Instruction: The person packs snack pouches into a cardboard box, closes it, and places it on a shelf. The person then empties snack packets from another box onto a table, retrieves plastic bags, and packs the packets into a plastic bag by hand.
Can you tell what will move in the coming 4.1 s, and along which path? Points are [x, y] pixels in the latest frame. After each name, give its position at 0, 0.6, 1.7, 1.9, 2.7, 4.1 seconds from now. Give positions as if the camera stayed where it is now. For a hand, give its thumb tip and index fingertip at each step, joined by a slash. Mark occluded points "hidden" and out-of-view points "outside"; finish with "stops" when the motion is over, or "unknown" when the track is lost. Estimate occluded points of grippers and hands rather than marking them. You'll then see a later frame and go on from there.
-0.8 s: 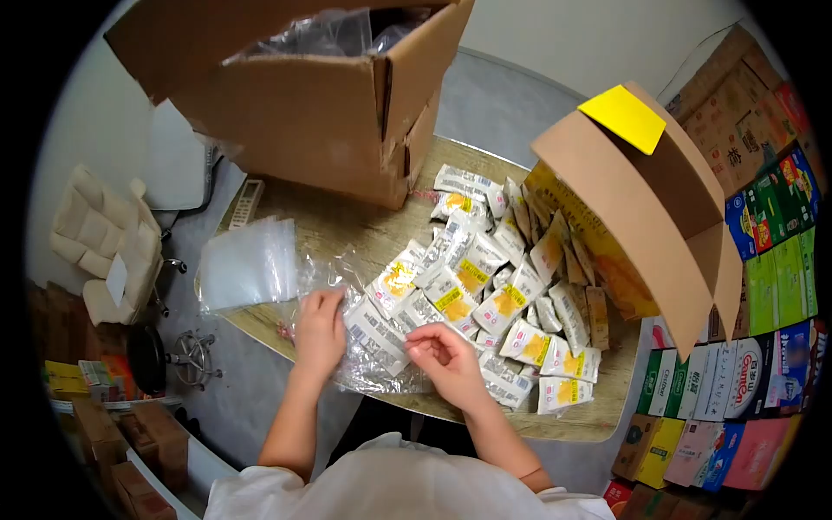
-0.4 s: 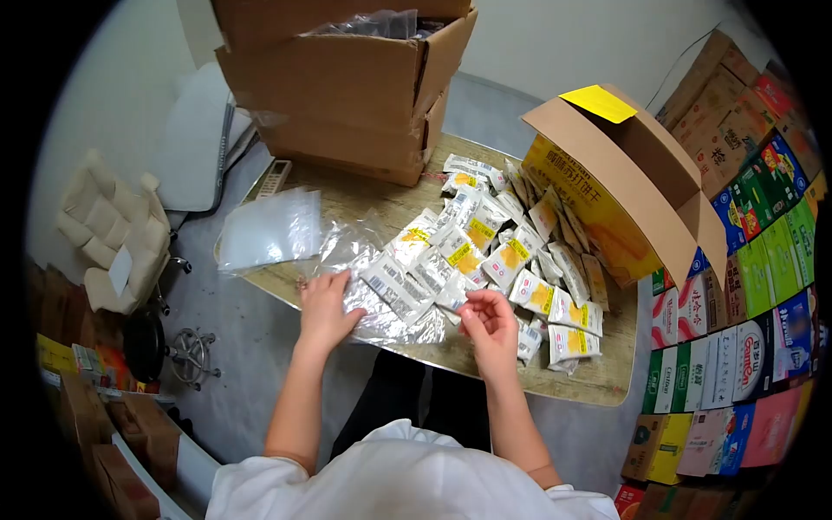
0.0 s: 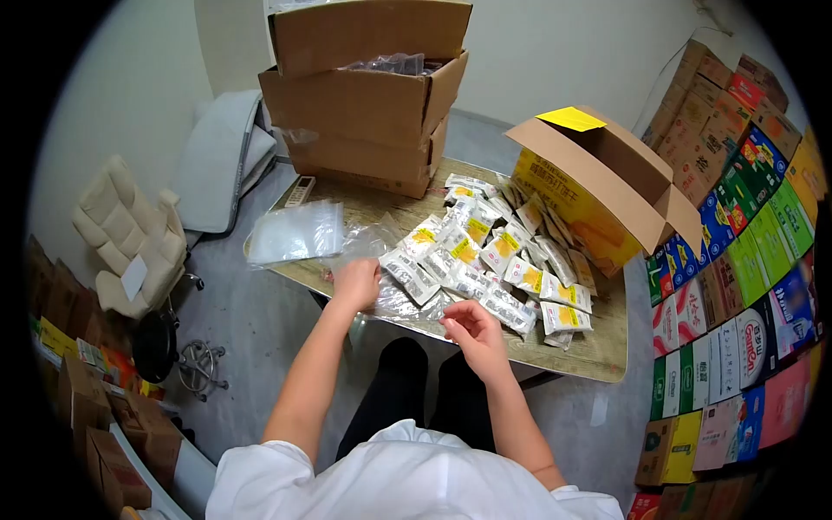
clear plastic bag: [383, 294] [398, 270] [381, 279] [374, 266] [392, 258] [353, 267]
white and yellow snack packet: [410, 276] [410, 276] [410, 276] [410, 276] hidden [388, 271]
left hand: [377, 276]/[373, 275] [402, 261]/[401, 267] [416, 286]/[412, 296] [406, 286]/[401, 289] [377, 281]/[372, 286] [333, 277]/[331, 291]
right hand: [447, 323]/[446, 314] [428, 272]/[422, 270] [424, 294]/[430, 297] [414, 289]/[422, 293] [405, 297]/[403, 276] [397, 287]/[397, 262]

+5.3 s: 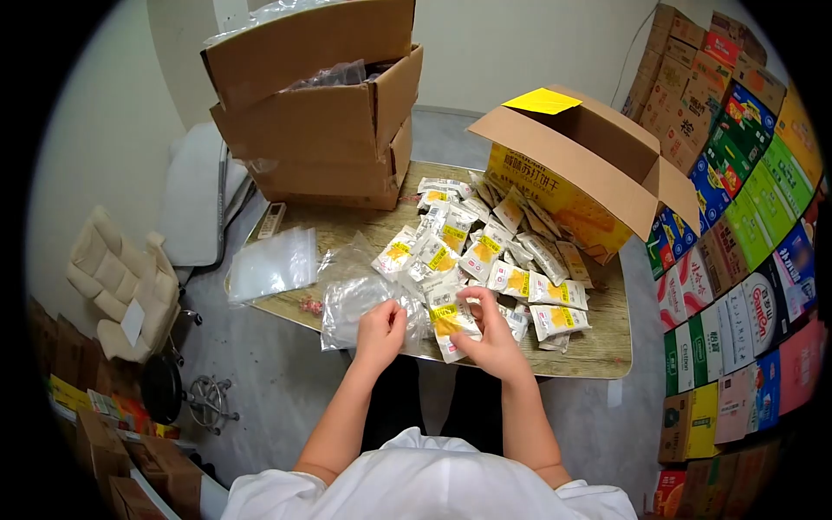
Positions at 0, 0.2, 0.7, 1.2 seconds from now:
white and yellow snack packet: [451, 326] [450, 339] [439, 338] [430, 340]
left hand: [402, 312]/[396, 319] [405, 312]/[399, 319] [422, 324]/[418, 326] [431, 327]/[429, 337]
right hand: [457, 338]/[459, 294] [458, 344]/[448, 325] [445, 337]/[438, 321] [434, 341]/[423, 316]

